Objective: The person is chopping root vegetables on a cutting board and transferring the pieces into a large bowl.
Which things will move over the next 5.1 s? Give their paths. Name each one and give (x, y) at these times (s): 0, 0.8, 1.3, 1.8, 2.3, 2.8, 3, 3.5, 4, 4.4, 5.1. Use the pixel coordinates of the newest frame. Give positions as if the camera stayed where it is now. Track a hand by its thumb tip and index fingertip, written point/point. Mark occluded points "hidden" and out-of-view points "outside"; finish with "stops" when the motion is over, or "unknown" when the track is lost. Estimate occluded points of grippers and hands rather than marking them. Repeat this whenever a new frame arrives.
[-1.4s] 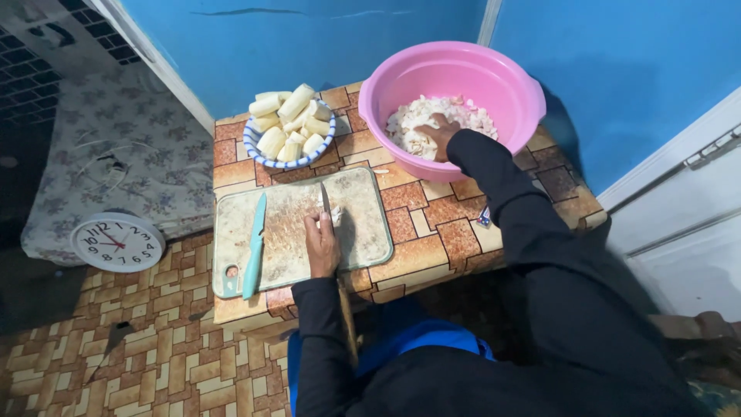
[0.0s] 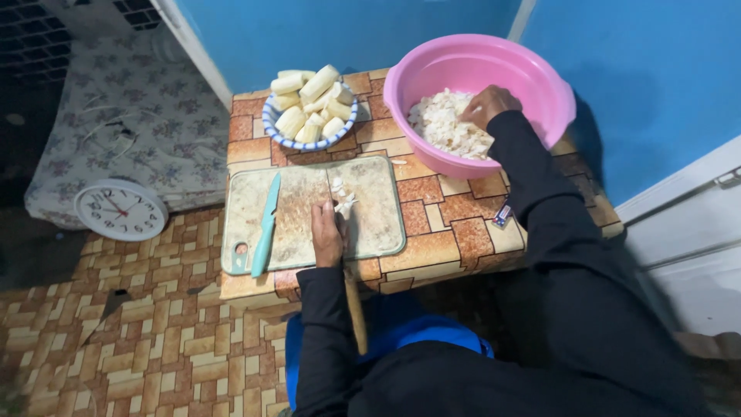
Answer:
large knife with wooden handle: (345, 264) (337, 261) (341, 260) (340, 259) (341, 259) (338, 262) (339, 260) (339, 261) (342, 261) (344, 261) (327, 271)
handful of chopped white root vegetable: (343, 199) (345, 207) (346, 211) (351, 205) (391, 164) (444, 109) hidden hidden hidden hidden hidden
left hand: (325, 204)/(335, 205) (308, 210)/(323, 203) (310, 207)/(328, 202) (313, 206)/(327, 199) (315, 205)/(330, 200) (313, 208)/(326, 202) (313, 206)/(328, 204) (314, 206)/(330, 204) (312, 201)/(331, 200) (347, 185)/(352, 201) (306, 200)/(333, 209)
right hand: (464, 120)/(463, 116) (333, 206)/(323, 188) (337, 219)/(330, 210) (347, 210)/(341, 203) (353, 202)/(353, 200) (425, 105)/(423, 93) (456, 130)/(461, 114) (455, 108)/(444, 109) (368, 219)/(358, 215) (371, 215)/(367, 210) (372, 205)/(369, 201)

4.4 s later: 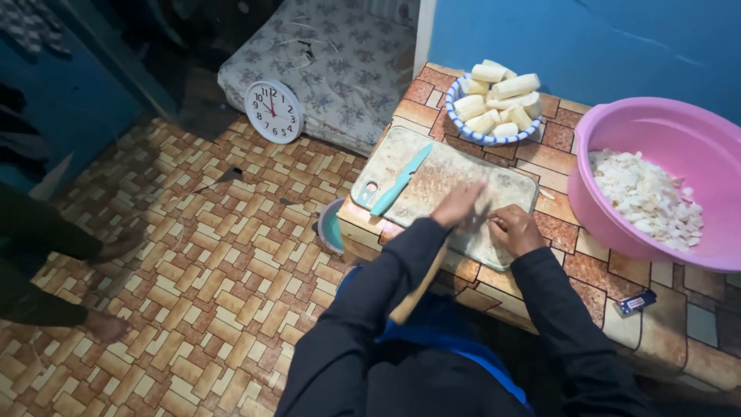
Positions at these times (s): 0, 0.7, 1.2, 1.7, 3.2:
left hand: (493, 184)/(482, 202) (453, 176)/(468, 197) stops
right hand: (489, 224)/(488, 218) (500, 216)/(499, 210) (673, 158)/(670, 158) (677, 197)/(669, 190) (492, 228)/(491, 221)

